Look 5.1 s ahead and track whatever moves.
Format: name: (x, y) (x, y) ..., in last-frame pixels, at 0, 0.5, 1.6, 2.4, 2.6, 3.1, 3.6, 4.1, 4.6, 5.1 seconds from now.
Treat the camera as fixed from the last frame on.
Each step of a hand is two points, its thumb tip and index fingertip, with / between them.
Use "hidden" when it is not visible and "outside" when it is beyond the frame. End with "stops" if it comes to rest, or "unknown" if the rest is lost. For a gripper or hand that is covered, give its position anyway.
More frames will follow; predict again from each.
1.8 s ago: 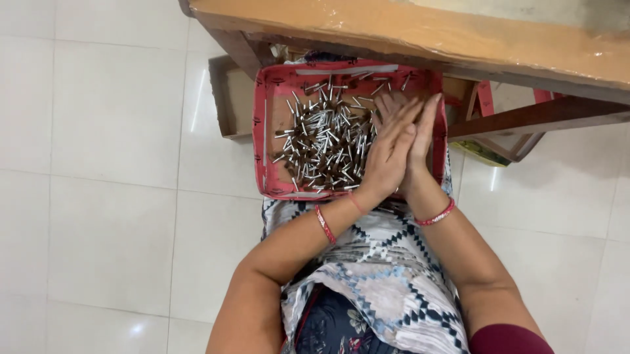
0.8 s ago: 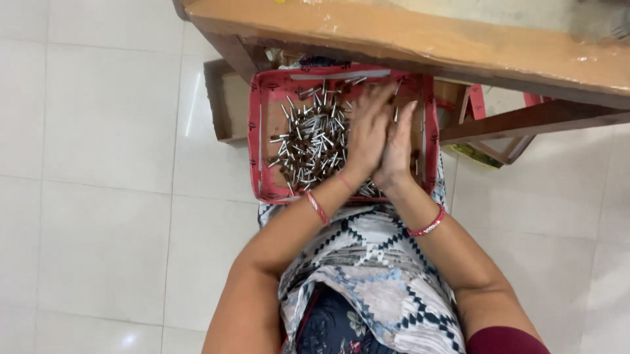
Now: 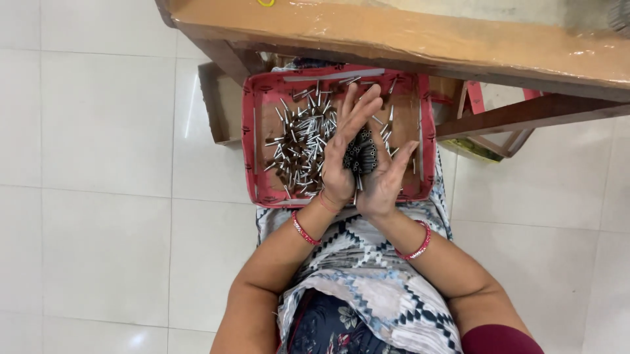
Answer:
bunch of small brush heads: (361, 153) (368, 153) (388, 128) (394, 132) (380, 137) (374, 125) hidden hidden hidden hidden
left hand: (345, 135)/(378, 102) (347, 141)/(381, 104) (383, 109)/(391, 81) (384, 110)/(391, 84) (389, 118)/(394, 90) (378, 98)/(382, 73) (326, 169)/(335, 159) (333, 205)/(345, 182) (338, 218)/(351, 211) (342, 154)/(348, 131)
right hand: (412, 150)/(389, 122) (415, 139)/(381, 115) (412, 89)/(371, 72) (412, 94)/(378, 84) (408, 98)/(372, 89) (408, 92)/(373, 82) (396, 174)/(390, 172) (380, 211)/(381, 198) (395, 226)/(390, 212) (409, 188)/(395, 173)

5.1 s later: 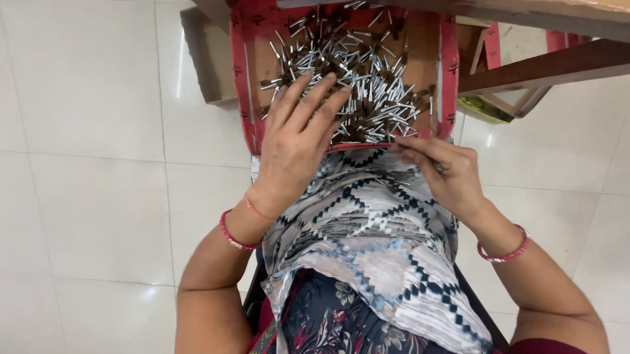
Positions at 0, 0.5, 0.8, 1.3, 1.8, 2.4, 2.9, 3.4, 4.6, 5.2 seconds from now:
left hand: (336, 116)/(344, 87) (347, 179)/(355, 161) (350, 172)/(359, 161) (346, 166)/(359, 151) (337, 175)/(352, 164) (328, 161)/(320, 137) (330, 166)/(318, 155) (326, 168)/(309, 152) (334, 172)/(329, 178) (334, 174)/(330, 183)
right hand: (414, 155)/(399, 138) (393, 174)/(379, 152) (386, 176)/(376, 162) (410, 154)/(411, 141) (387, 185)/(380, 172) (345, 171)/(351, 153) (345, 175)/(354, 155) (348, 177)/(355, 159) (348, 177)/(351, 169) (348, 184)/(350, 175)

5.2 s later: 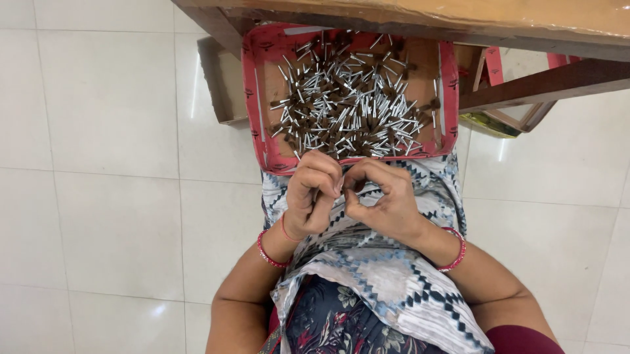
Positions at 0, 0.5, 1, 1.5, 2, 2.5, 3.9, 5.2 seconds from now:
left hand: (336, 181)/(331, 190) (325, 179)/(310, 174) (329, 180)/(321, 184) (338, 187)/(331, 193) (340, 196)/(340, 201) (338, 197)/(340, 206) (311, 180)/(289, 170) outside
right hand: (350, 191)/(352, 182) (346, 189)/(347, 180) (346, 188)/(347, 180) (349, 191)/(352, 185) (345, 192)/(351, 185) (346, 194)/(345, 187) (328, 192)/(337, 175) (361, 188)/(356, 173)

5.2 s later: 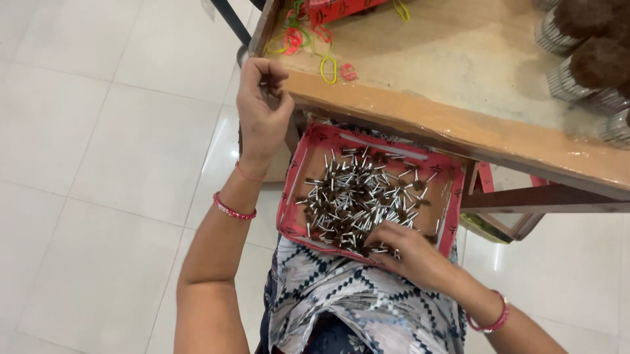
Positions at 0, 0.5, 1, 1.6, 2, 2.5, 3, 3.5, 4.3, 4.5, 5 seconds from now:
red cardboard tray with a few brush heads: (345, 8) outside outside outside stops
bundle of brown brush heads with silver ferrules: hidden (364, 2) outside (376, 47) (445, 55) (468, 60) (465, 62) (482, 64) (474, 78) (502, 68) (507, 62)
bunch of green and orange rubber bands: hidden hidden hidden (390, 33) (461, 40) (469, 55) (469, 62) (479, 51) (465, 49) (474, 74) (446, 53)
left hand: (286, 91)/(280, 75) (291, 33)/(293, 11) outside (383, 53)/(364, 7) (450, 60)/(440, 34) (453, 65)/(452, 46) (444, 73)/(447, 33) (452, 58)/(445, 59) outside/(431, 14) (459, 41)/(438, 50) outside
right hand: (372, 264)/(370, 250) outside outside outside (433, 78)/(468, 9) (443, 90)/(478, 34) (451, 91)/(476, 33) (464, 97)/(484, 29) (445, 107)/(486, 33) (468, 99)/(523, 24) (476, 92)/(525, 17)

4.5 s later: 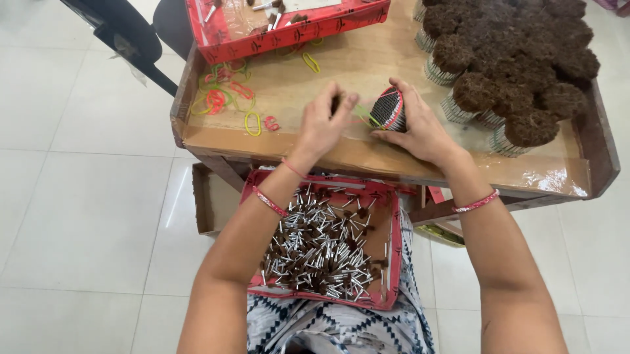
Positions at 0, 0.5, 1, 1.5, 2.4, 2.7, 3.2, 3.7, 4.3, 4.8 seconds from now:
bundle of brown brush heads with silver ferrules: (392, 110) (394, 105) (386, 99) (380, 103) (381, 98) (380, 92) (383, 95) (371, 103) stops
bunch of green and orange rubber bands: (367, 116) (339, 104) (305, 88) stops
olive green rubber band: hidden hidden (373, 100) (359, 92) (287, 79) stops
left hand: (354, 94)/(342, 103) (304, 38)/(291, 46) (374, 107)/(367, 92) (356, 95)/(348, 72) (305, 126)/(311, 118) (317, 128)/(322, 122) (374, 58)/(377, 52) (301, 95)/(324, 85) (342, 77)/(353, 70) (319, 103)/(334, 86)
right hand: (375, 136)/(395, 77) (379, 130)/(396, 73) (378, 122)/(395, 81) (373, 125)/(379, 79) (350, 117)/(382, 69) (350, 112)/(383, 62) (407, 61)/(377, 64) (363, 137)/(378, 86) (426, 97)/(418, 90) (364, 137)/(375, 91)

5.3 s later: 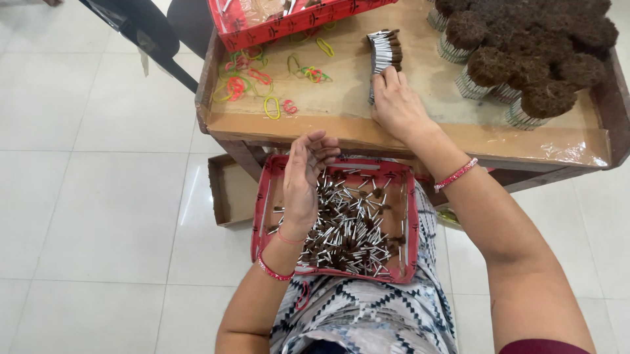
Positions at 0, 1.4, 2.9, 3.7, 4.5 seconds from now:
bundle of brown brush heads with silver ferrules: (386, 61) (359, 219) (353, 213) (377, 217) (377, 220)
left hand: (297, 145)/(321, 133) (363, 238)/(376, 199) (342, 185)/(347, 175) (381, 194)/(379, 176) (380, 193)/(379, 175)
right hand: (380, 101)/(377, 82) (357, 205)/(350, 196) (363, 203)/(347, 195) (390, 200)/(375, 186) (385, 194)/(372, 182)

